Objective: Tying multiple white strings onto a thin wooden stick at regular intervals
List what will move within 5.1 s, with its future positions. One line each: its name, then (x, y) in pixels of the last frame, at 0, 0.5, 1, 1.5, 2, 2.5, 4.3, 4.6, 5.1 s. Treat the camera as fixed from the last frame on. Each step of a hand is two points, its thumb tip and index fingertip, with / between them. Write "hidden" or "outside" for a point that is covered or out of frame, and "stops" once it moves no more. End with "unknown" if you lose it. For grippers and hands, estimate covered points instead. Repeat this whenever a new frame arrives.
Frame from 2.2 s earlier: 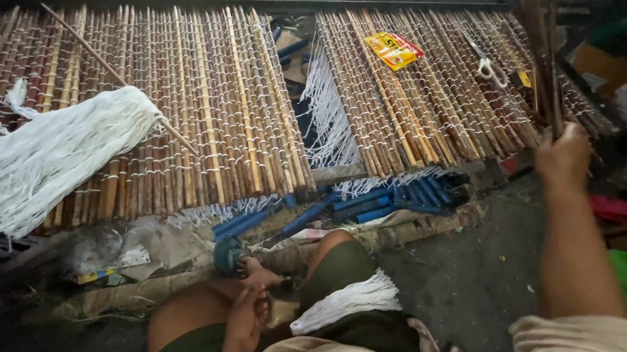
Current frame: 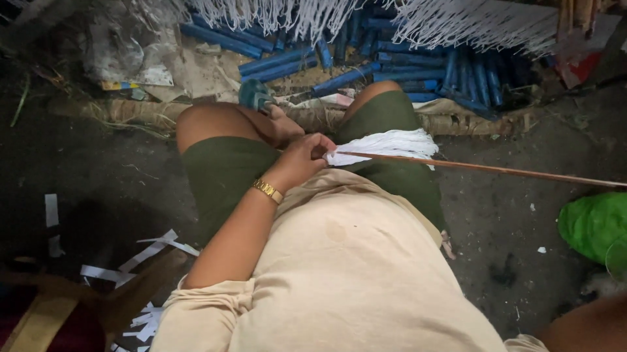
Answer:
thin wooden stick: hidden hidden (483, 164) (479, 156) (476, 159) (483, 154) (486, 155) (503, 151) (430, 128)
small bundle of white strings: (384, 147) (384, 147) (394, 145) (397, 143) (397, 141) (402, 141) (395, 140) (398, 140) (364, 116)
left hand: (328, 165)/(333, 151) (327, 159)/(335, 144) (351, 146)/(348, 126) (347, 133)/(351, 127) (330, 122)/(334, 116) (336, 146)/(338, 125) (336, 124)/(341, 111) (333, 118)/(338, 105) (335, 118)/(346, 94)

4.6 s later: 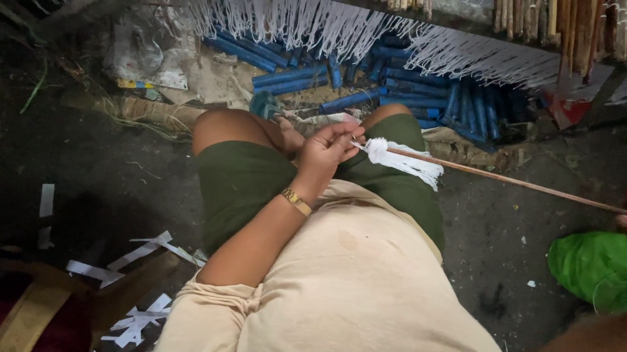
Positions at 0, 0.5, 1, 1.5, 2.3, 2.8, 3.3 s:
thin wooden stick: (505, 179) (442, 151) (382, 128) (341, 72) (297, 87) (288, 83) (308, 78)
small bundle of white strings: (404, 161) (376, 136) (408, 164) (407, 155) (391, 160) (398, 152) (396, 153)
left hand: (348, 134)/(354, 122) (362, 131)/(371, 111) (304, 96)/(324, 108) (397, 114)/(401, 100) (344, 103)/(343, 80) (397, 132)/(392, 128) (374, 124)/(377, 119)
right hand: (593, 207)/(597, 215) (544, 198)/(548, 200) (452, 161)/(449, 144) (482, 106)/(455, 84) (424, 124)/(427, 115) (432, 134)/(437, 126) (432, 124)/(444, 121)

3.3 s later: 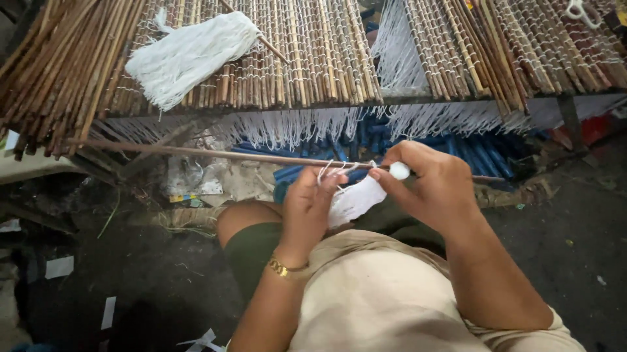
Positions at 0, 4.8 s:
small bundle of white strings: (361, 196) (469, 175)
left hand: (341, 179)/(344, 177) (349, 198)/(361, 202)
right hand: (378, 170)/(385, 167) (514, 122)/(508, 113)

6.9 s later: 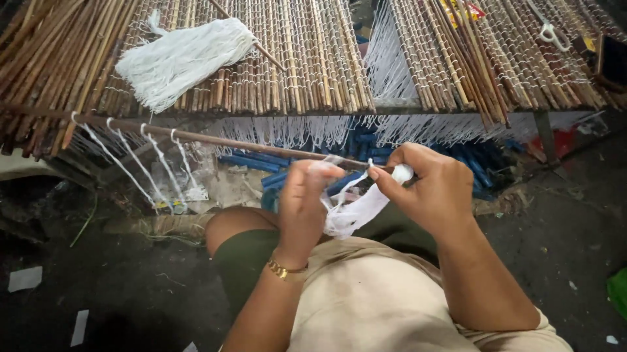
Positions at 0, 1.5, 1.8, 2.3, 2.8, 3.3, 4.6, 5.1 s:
thin wooden stick: (250, 146) (249, 149) (245, 149) (221, 136) (239, 135) (284, 58) (230, 161) (234, 145)
small bundle of white strings: (364, 206) (360, 201) (356, 198) (353, 204) (369, 189) (413, 158) (360, 197) (352, 200)
left hand: (322, 169)/(334, 172) (328, 177)/(327, 172) (289, 165)/(306, 178) (262, 160)/(279, 172) (225, 160)/(230, 145) (245, 195)/(259, 201) (355, 184)/(350, 173) (308, 169)/(324, 175)
right hand: (377, 173)/(392, 173) (378, 172)/(381, 169) (384, 169)/(368, 165) (374, 170)/(358, 160) (396, 157)/(389, 154) (462, 101)/(454, 95) (388, 166)/(378, 168) (379, 166)/(375, 167)

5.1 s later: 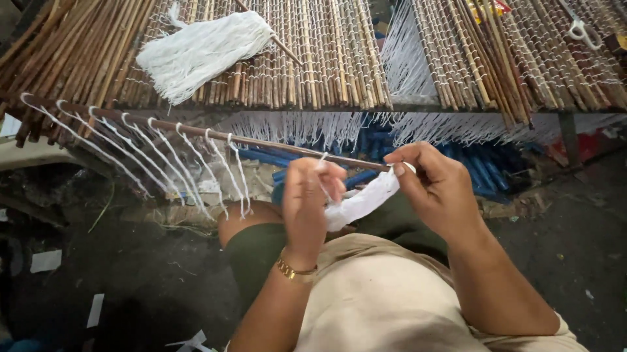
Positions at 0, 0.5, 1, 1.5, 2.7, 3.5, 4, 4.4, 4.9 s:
thin wooden stick: (250, 141) (243, 140) (242, 134) (246, 135) (246, 135) (201, 110) (253, 72) (254, 77) (249, 115)
small bundle of white strings: (365, 200) (365, 201) (375, 191) (373, 196) (368, 201) (371, 198) (395, 173) (395, 172) (378, 194)
left hand: (323, 167)/(339, 174) (332, 172)/(338, 167) (373, 182)/(368, 183) (361, 176)/(373, 183) (319, 160)/(312, 158) (274, 156)/(288, 161) (271, 176)/(288, 194) (344, 191)/(359, 195) (372, 164)/(379, 163)
right hand: (395, 167)/(391, 168) (383, 172)/(391, 169) (396, 165)/(388, 170) (393, 170)/(399, 180) (400, 165)/(403, 169) (398, 164)/(398, 165) (433, 126)/(439, 125) (445, 125)/(432, 123) (408, 157)/(402, 152)

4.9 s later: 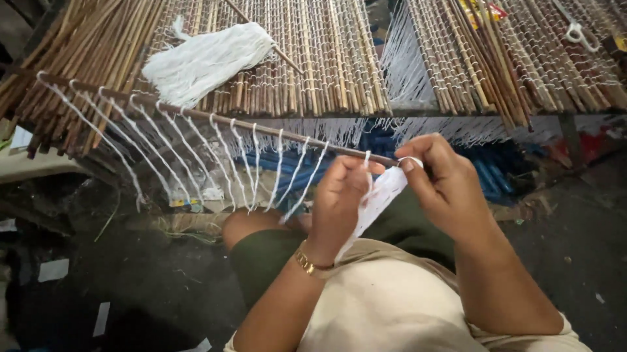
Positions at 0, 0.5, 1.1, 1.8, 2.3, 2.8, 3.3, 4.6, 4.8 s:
thin wooden stick: (250, 126) (241, 123) (249, 127) (188, 195) (180, 201) (198, 175) (210, 157) outside hidden
small bundle of white strings: (378, 200) (377, 189) (380, 193) (564, 200) (402, 238) (410, 242) (427, 248) stops
left hand: (371, 171)/(378, 169) (369, 170)/(376, 173) (359, 169)/(366, 158) (210, 184)/(219, 181) (256, 201)/(261, 196) (361, 195)/(367, 190) (348, 189)/(359, 191) (350, 225)/(349, 243) (353, 225)/(350, 238)
right hand: (407, 163)/(400, 158) (391, 168)/(392, 161) (398, 170)/(386, 159) (598, 193)/(597, 177) (392, 230)/(386, 218) (381, 193)/(369, 188) (386, 187)/(386, 179) outside outside

